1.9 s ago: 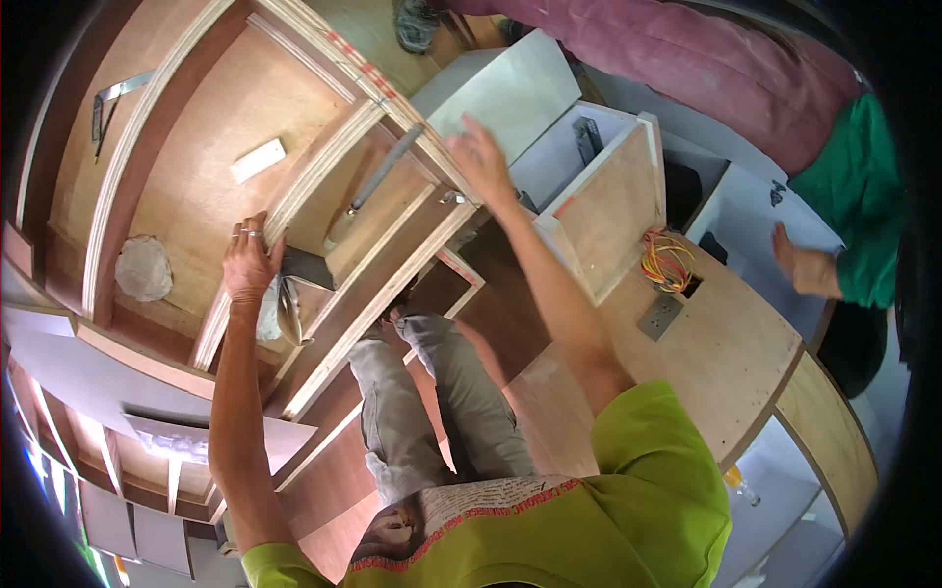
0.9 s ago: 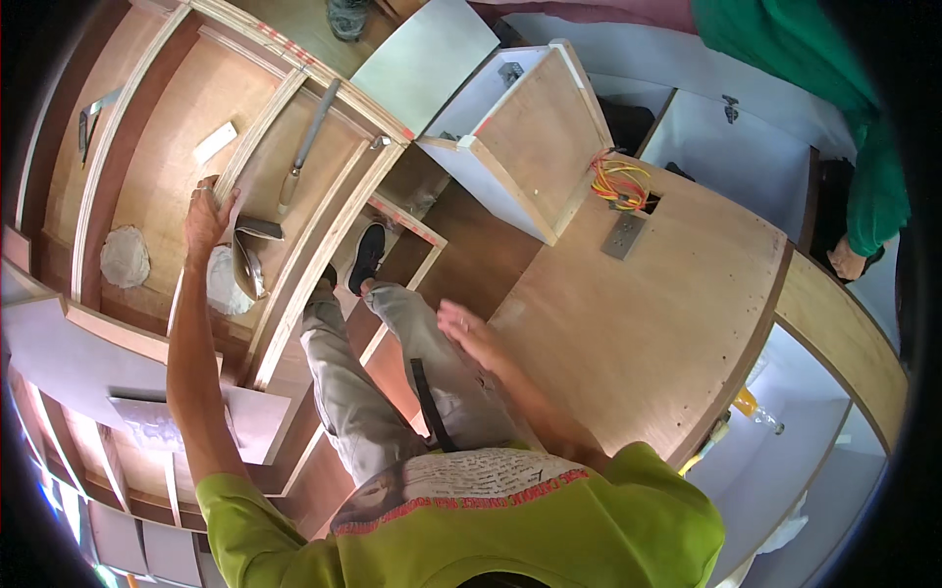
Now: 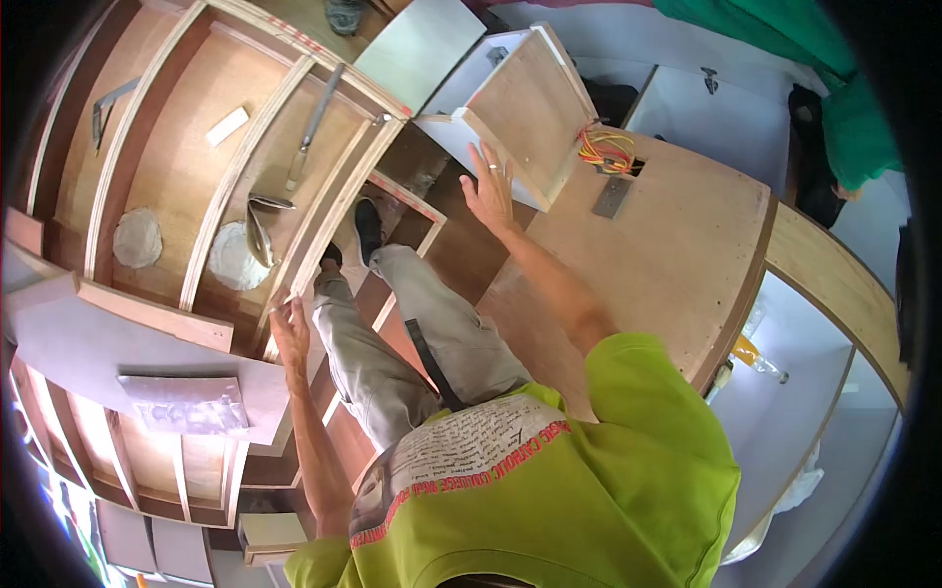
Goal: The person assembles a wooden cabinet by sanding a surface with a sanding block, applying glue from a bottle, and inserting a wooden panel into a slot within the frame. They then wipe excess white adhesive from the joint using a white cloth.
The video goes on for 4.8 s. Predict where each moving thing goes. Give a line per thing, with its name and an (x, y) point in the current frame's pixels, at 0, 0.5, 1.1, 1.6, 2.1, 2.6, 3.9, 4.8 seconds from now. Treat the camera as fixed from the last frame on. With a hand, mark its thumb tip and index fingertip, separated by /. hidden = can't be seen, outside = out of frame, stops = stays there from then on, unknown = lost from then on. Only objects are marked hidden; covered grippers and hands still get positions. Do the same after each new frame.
left hand: (296, 300)/(284, 289) (317, 322)/(310, 316) (326, 305)/(322, 300) (321, 309)/(319, 303) (336, 311)/(337, 306) (336, 325)/(337, 318) (322, 324)/(327, 317) (343, 347)/(348, 343)
right hand: (473, 175)/(485, 144) (525, 168)/(530, 166) (529, 191)/(528, 185) (529, 173)/(532, 173) (488, 190)/(484, 179) (463, 125)/(461, 120) (456, 148)/(442, 145) (562, 34)/(560, 31)

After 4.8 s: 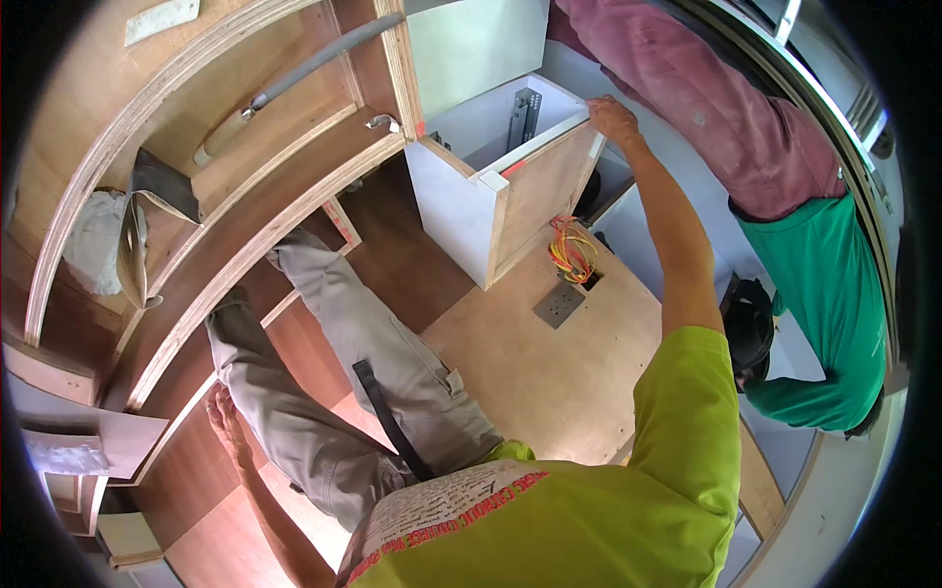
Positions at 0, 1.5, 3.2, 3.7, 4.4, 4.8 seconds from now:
left hand: (217, 394)/(220, 384) (250, 423)/(250, 408) (185, 577)/(172, 580) unknown
right hand: (591, 110)/(587, 103) (333, 213)/(318, 193) unknown

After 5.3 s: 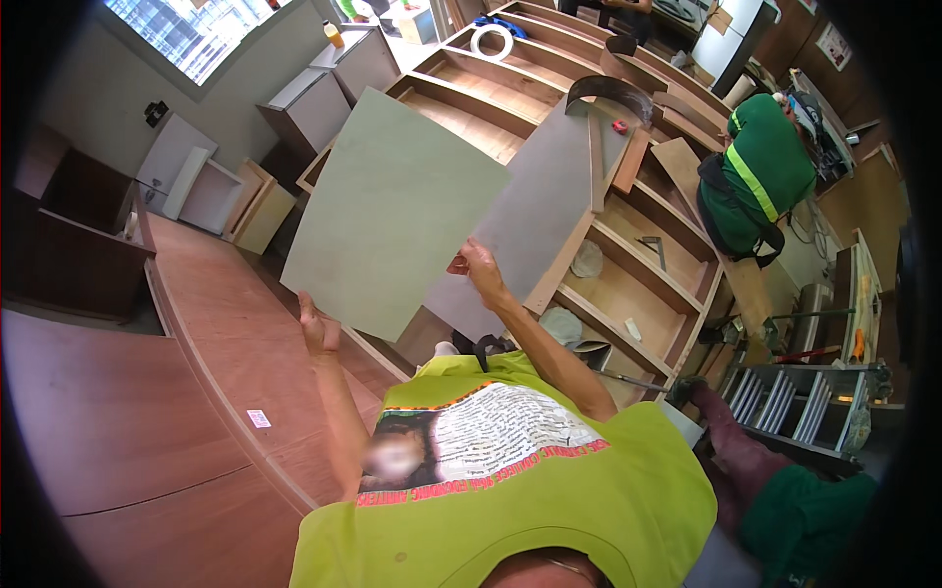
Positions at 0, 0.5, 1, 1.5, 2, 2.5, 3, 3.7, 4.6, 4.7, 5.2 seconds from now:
pale green laminate sheet: (390, 210) (405, 210) (447, 215) (401, 219) (415, 229) (420, 237) (421, 243) (471, 293) (572, 277) (554, 275) (551, 285)
left hand: (301, 292)/(314, 273) (335, 298)/(351, 286) (335, 224)/(346, 218) (290, 176)/(298, 170) (112, 229)/(93, 184) (120, 229)/(131, 166) (114, 187)/(139, 161) (470, 300)/(484, 288) (526, 267)/(520, 269) (506, 268)/(505, 271) (520, 255)/(518, 247)
right hand: (462, 242)/(451, 243) (462, 243)/(454, 241) (506, 216)/(498, 212) (402, 218)/(407, 216) (419, 234)/(424, 230) (428, 247)/(433, 244) (431, 256)/(434, 251) (481, 311)/(484, 306) (621, 433)/(625, 432) (613, 432)/(615, 430) (680, 368)/(682, 365)

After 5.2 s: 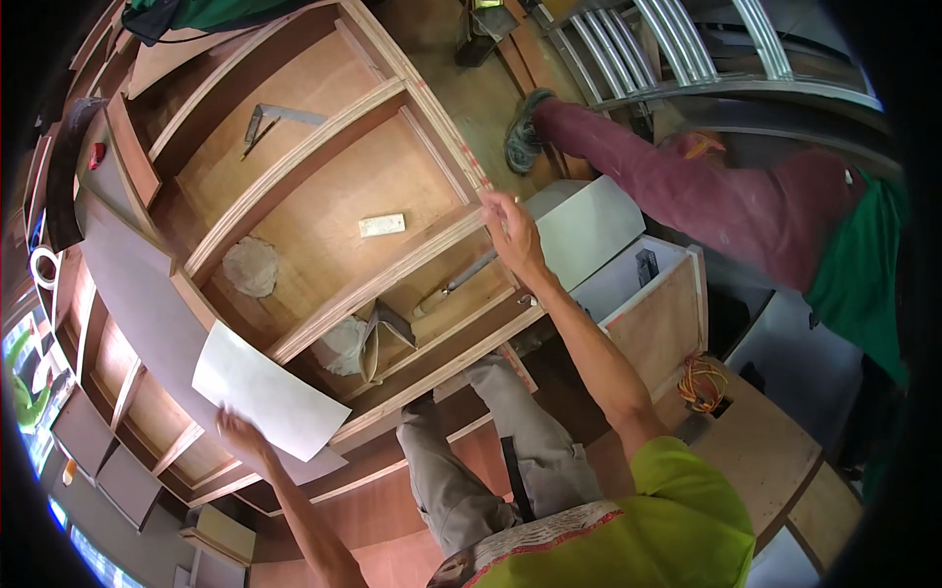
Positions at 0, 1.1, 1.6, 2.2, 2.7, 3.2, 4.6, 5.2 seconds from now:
pale green laminate sheet: (269, 391) (285, 344) (285, 344) (285, 344) (285, 344) (259, 412) outside outside
metal glue can: (493, 21) hidden (501, 42) hidden hidden hidden hidden hidden
left hand: (232, 416)/(222, 412) (309, 108)/(308, 113) (321, 107)/(321, 110) (316, 105)/(310, 107) (300, 294)/(292, 286) (351, 496)/(352, 489) outside outside
right hand: (484, 211)/(481, 196) (459, 40)/(491, 39) (470, 57)/(495, 49) (476, 136)/(491, 118) (474, 338)/(475, 324) (302, 398)/(314, 368) (343, 472)/(344, 456) (281, 531)/(278, 519)

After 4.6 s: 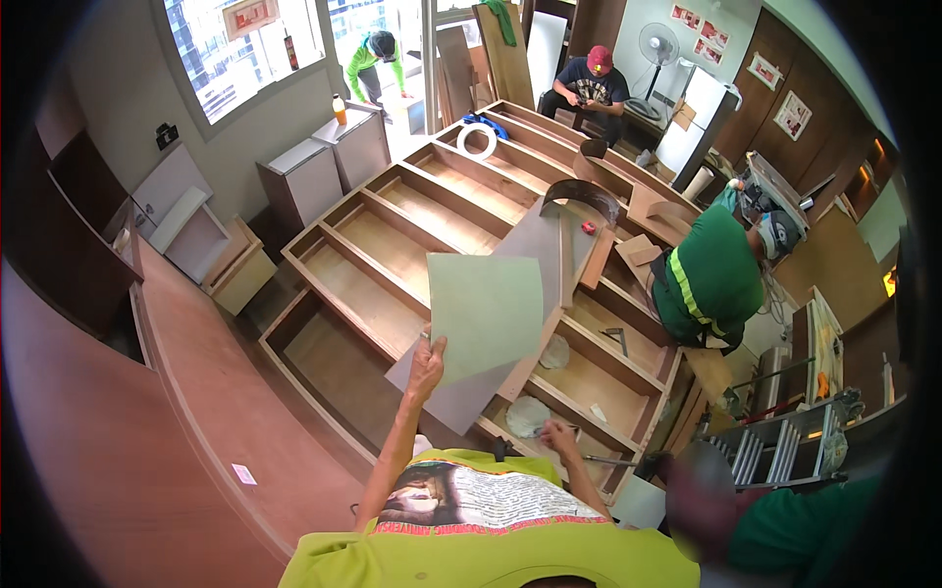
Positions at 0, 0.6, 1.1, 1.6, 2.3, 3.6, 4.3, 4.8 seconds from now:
pale green laminate sheet: (484, 313) (403, 245) (461, 291) (463, 336) (459, 361) (277, 267) (242, 280) (227, 271)
long metal file with wooden handle: (601, 460) (601, 460) (601, 460) (601, 460) (596, 466) (437, 355) (401, 298) (350, 301)
left hand: (443, 338)/(441, 324) (349, 269)/(347, 261) (410, 286)/(404, 275) (394, 340)/(380, 330) (386, 376)/(370, 365) (268, 299)/(262, 300) (241, 316)/(236, 317) (229, 305)/(226, 302)
right hand: (544, 422)/(540, 423) (467, 381)/(466, 380) (526, 506)/(525, 505) (572, 478)/(570, 479) (595, 468)/(588, 467) (455, 366)/(456, 365) (405, 307)/(407, 307) (358, 307)/(363, 310)

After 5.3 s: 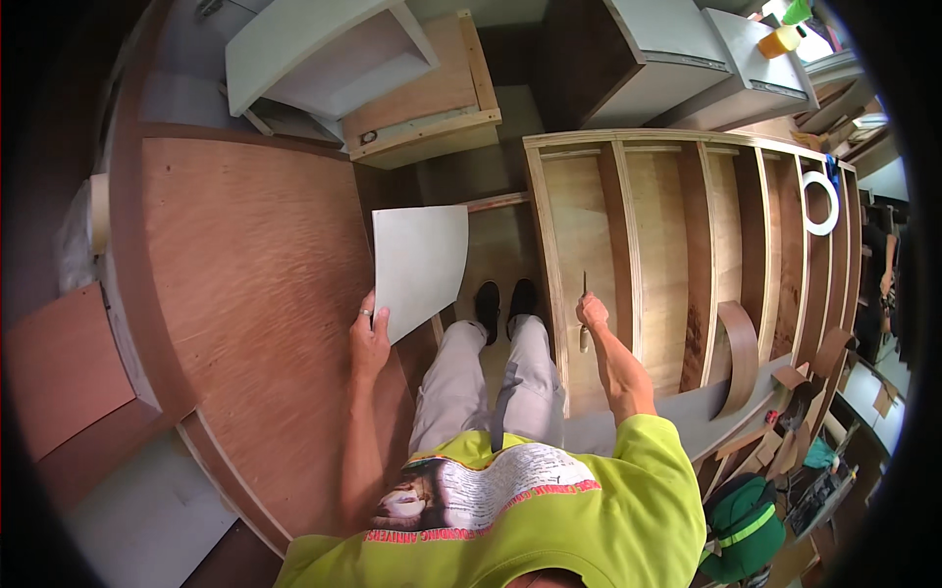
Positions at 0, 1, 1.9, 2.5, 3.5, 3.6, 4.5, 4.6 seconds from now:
pale green laminate sheet: (418, 265) (399, 220) (480, 215) (483, 224) (432, 152) (439, 150) (437, 139) (435, 139)
long metal file with wooden handle: (584, 310) (566, 264) hidden hidden hidden hidden hidden hidden
left hand: (383, 308)/(379, 287) (341, 287)/(331, 269) (405, 258)/(399, 237) (412, 240)/(409, 220) (410, 174)/(410, 164) (412, 173)/(412, 163) (420, 162)/(421, 156) (420, 161)/(420, 155)
right hand: (583, 299)/(584, 299) (553, 240)/(563, 233) (586, 241)/(577, 229) (540, 213)/(549, 191) (469, 149)/(481, 133) (473, 147)/(485, 132) (472, 139)/(483, 126) (471, 140)/(482, 127)

